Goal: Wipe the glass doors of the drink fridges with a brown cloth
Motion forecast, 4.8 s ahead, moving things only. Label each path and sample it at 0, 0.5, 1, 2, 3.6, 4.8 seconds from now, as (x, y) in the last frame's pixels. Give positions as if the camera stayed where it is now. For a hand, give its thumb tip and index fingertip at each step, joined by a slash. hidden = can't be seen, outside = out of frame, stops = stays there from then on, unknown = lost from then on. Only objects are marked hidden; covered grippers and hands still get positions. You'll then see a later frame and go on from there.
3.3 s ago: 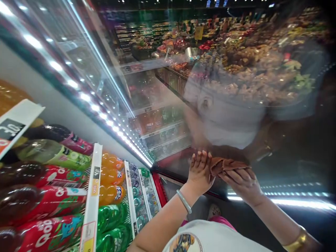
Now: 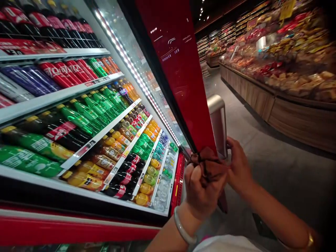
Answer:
brown cloth: (209, 166) (177, 182) (132, 193) (75, 206) (72, 168) (99, 170)
red-framed glass fridge door: (171, 91) (139, 113) (115, 125) (101, 131) (89, 120) (89, 120)
left hand: (218, 176)/(223, 173) (181, 192)/(184, 186) (147, 200)/(141, 194) (84, 211)/(77, 202) (91, 173)/(76, 174) (121, 181)/(105, 179)
right hand: (215, 157)/(223, 137) (188, 169)/(190, 142) (153, 183)/(148, 173) (87, 192)/(99, 198) (86, 171)/(71, 167) (109, 167)/(104, 168)

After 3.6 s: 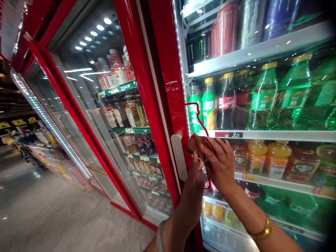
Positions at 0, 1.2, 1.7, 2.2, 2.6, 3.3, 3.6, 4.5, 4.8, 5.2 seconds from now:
brown cloth: (198, 146) (211, 162) (206, 153) (212, 141) (250, 113) (224, 136) (259, 113) (294, 136) (258, 138) (320, 115)
left hand: (198, 177)/(194, 156) (210, 195)/(206, 173) (204, 182)/(199, 162) (199, 171)/(195, 154) (204, 175)/(210, 163) (219, 152)/(213, 132) (225, 146)/(219, 125) (246, 152)/(233, 127) (249, 157)/(237, 130) (250, 155)/(234, 126)
right hand: (203, 156)/(199, 144) (219, 173)/(215, 169) (217, 164)/(212, 158) (223, 152)/(217, 144) (246, 132)/(260, 111) (233, 151)/(229, 140) (255, 132)/(272, 111) (294, 149)/(310, 132) (262, 153)/(265, 142) (309, 139)/(335, 120)

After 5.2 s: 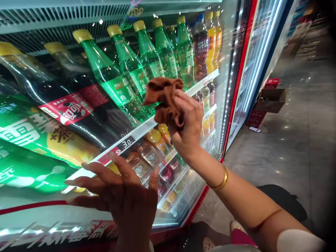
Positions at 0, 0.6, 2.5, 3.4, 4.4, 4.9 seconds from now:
brown cloth: (165, 100) (187, 106) (225, 81) (225, 103) (229, 106) (226, 113)
left hand: (154, 164)/(111, 150) (187, 130)/(162, 120) unknown
right hand: (173, 122)/(174, 101) (198, 115)/(196, 105) (222, 87)/(230, 69) (223, 110)/(228, 98) (228, 111)/(231, 100) (227, 116)/(228, 109)

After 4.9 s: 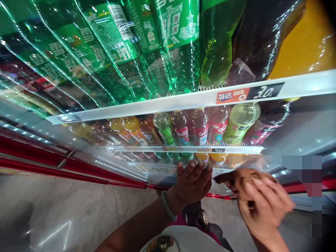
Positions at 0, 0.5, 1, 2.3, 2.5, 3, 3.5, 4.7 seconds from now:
brown cloth: (237, 182) (237, 183) (204, 179) (124, 172) (123, 175) (114, 173) (122, 180) (86, 170)
left hand: (207, 175)/(212, 165) (186, 171)/(189, 163) (160, 167)/(152, 165) (117, 168)/(101, 165) (114, 167)/(99, 165) (111, 169)/(97, 166) (125, 175)/(122, 168) (103, 167)/(90, 160)
right hand: (238, 185)/(240, 183) (225, 180)/(238, 181) (197, 178)/(208, 176) (126, 177)/(116, 176) (128, 177)/(116, 175) (120, 178)/(106, 177) (125, 184)/(118, 181) (92, 176)/(79, 173)

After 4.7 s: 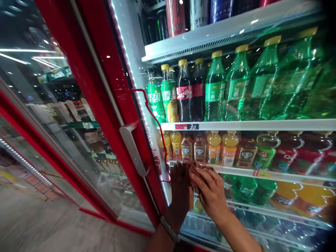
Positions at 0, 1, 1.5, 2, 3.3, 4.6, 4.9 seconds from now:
brown cloth: (197, 175) (206, 134) (228, 125) (256, 117) outside outside outside
left hand: (189, 179)/(189, 166) (193, 141)/(192, 122) (206, 133)/(207, 110) (223, 125)/(228, 97) (288, 114)/(301, 80) outside outside
right hand: (200, 184)/(193, 176) (209, 145)/(204, 135) (224, 138)/(218, 132) (250, 132)/(249, 124) outside outside outside

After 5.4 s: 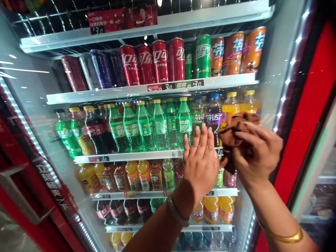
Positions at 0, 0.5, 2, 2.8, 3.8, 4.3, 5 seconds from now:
brown cloth: (236, 137) (264, 144) (238, 183) (205, 169) (178, 177) (156, 182) (102, 191)
left hand: (212, 154)/(211, 131) (234, 164)/(236, 141) (196, 184)/(198, 168) (164, 185)/(163, 169) (136, 187)/(131, 173) (122, 191)/(115, 177) (100, 196)/(92, 182)
right hand: (234, 144)/(238, 137) (259, 151)/(264, 144) (230, 183)/(234, 181) (199, 178)/(200, 176) (173, 183)/(171, 183) (153, 187)/(148, 186) (97, 202)/(88, 202)

